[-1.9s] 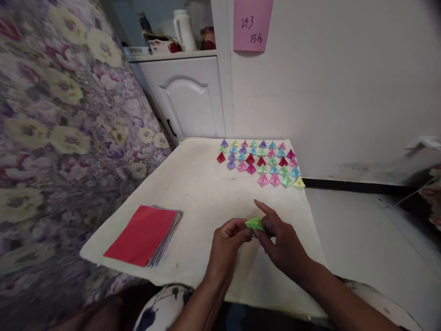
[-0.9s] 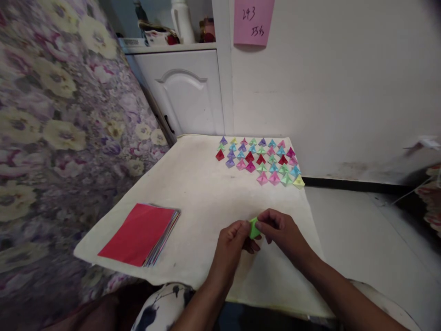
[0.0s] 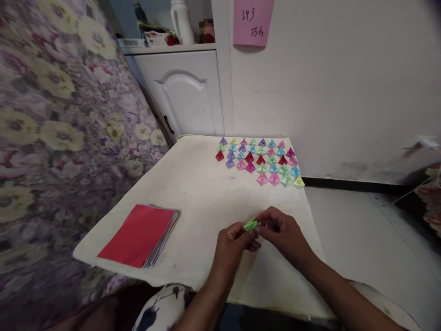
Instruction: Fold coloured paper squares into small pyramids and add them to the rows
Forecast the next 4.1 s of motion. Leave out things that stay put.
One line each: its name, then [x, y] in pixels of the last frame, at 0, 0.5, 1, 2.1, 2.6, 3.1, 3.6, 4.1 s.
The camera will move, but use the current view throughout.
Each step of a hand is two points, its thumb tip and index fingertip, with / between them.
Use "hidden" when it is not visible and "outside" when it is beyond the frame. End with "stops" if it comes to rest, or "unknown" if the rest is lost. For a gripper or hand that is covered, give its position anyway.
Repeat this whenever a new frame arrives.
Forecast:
left hand: [257, 230]/[258, 234] [256, 230]/[257, 235] [252, 231]/[254, 232] [256, 233]/[258, 236] [256, 235]/[254, 236] [253, 232]/[250, 222] [251, 232]/[251, 231] [242, 223]/[245, 218]
right hand: [258, 228]/[258, 224] [257, 229]/[259, 233] [256, 234]/[246, 236] [255, 225]/[259, 230] [258, 224]/[262, 226] [255, 226]/[258, 229] [251, 236]/[251, 237] [253, 230]/[253, 228]

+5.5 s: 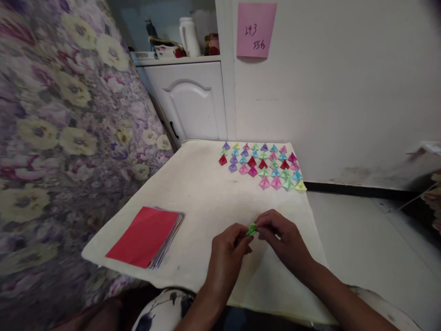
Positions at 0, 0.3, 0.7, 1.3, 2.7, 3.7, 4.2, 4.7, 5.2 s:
right hand: [260, 229]/[257, 230] [261, 229]/[260, 230] [260, 230]/[257, 231] [260, 235]/[251, 234] [272, 237]/[262, 236] [266, 236]/[258, 229] [264, 233]/[256, 232] [262, 234]/[253, 235] [261, 236]/[255, 234]

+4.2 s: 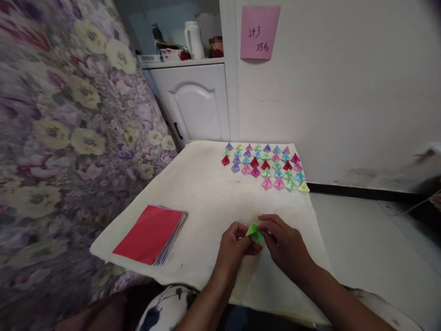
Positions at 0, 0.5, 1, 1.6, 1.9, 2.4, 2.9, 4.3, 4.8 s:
lime green folded paper pyramid: [254, 234] [255, 234] [256, 233] [256, 234] [254, 233] [253, 233] [252, 241] stops
left hand: [255, 240]/[249, 234] [255, 242]/[251, 237] [255, 241]/[252, 235] [255, 242]/[252, 237] [255, 241]/[251, 237] [254, 240]/[253, 237] [248, 245]/[255, 242] [247, 242]/[248, 243] [245, 243]/[248, 244]
right hand: [267, 232]/[259, 232] [265, 233]/[256, 234] [264, 235]/[258, 234] [265, 233]/[257, 235] [264, 237]/[255, 238] [262, 235]/[257, 236] [260, 240]/[258, 244] stops

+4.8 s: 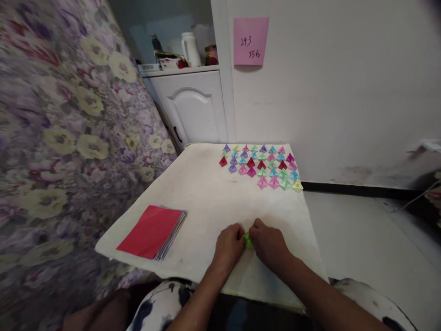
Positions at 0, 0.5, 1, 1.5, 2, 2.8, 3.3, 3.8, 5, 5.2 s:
left hand: [241, 238]/[243, 240] [242, 236]/[245, 238] [245, 234]/[246, 240] [237, 231]/[240, 238] [236, 222]/[244, 228] [236, 225]/[239, 227] [239, 235]/[246, 233] [238, 238]/[246, 236] [234, 241]/[241, 238] [237, 244]/[248, 243]
right hand: [254, 235]/[254, 239] [253, 235]/[253, 239] [255, 234]/[254, 239] [254, 235]/[254, 240] [254, 234]/[251, 238] [265, 231]/[257, 228] [266, 240]/[259, 234] [264, 241]/[256, 236] [251, 238]/[253, 244] [249, 238]/[251, 244]

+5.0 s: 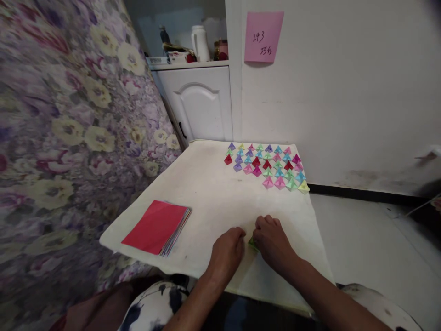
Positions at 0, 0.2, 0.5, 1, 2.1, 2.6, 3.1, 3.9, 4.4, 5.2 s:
lime green folded paper pyramid: [253, 242] [252, 242] [252, 241] hidden [260, 240] [253, 224] [252, 181] [255, 179] [254, 182] [254, 182]
left hand: [240, 239]/[247, 237] [243, 243]/[254, 243] [247, 245]/[252, 246] [251, 241]/[254, 247] [256, 237]/[256, 240] [247, 222]/[247, 226] [247, 178]/[249, 181] [252, 172]/[252, 177] [247, 179]/[249, 176] [235, 189]/[239, 188]
right hand: [256, 237]/[258, 243] [255, 237]/[256, 243] [254, 238]/[257, 243] [254, 236]/[256, 242] [274, 225]/[269, 226] [277, 222]/[272, 224] [274, 221]/[268, 223] [272, 224]/[266, 225] [270, 227]/[264, 227] [266, 234]/[262, 235]

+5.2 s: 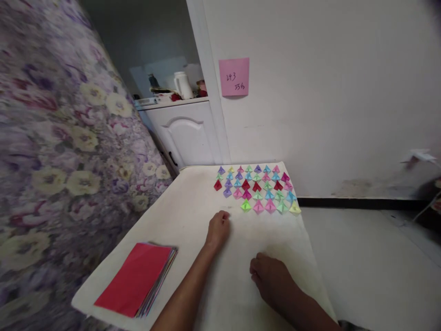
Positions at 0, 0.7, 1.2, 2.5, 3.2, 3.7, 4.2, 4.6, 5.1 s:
left hand: [225, 220]/[230, 219] [175, 259]/[181, 259] [130, 277]/[138, 274] [151, 299]/[148, 281] [145, 301]/[146, 287] [139, 298]/[149, 291] [141, 299]/[147, 298] [149, 302]/[148, 291] [151, 300]/[148, 291]

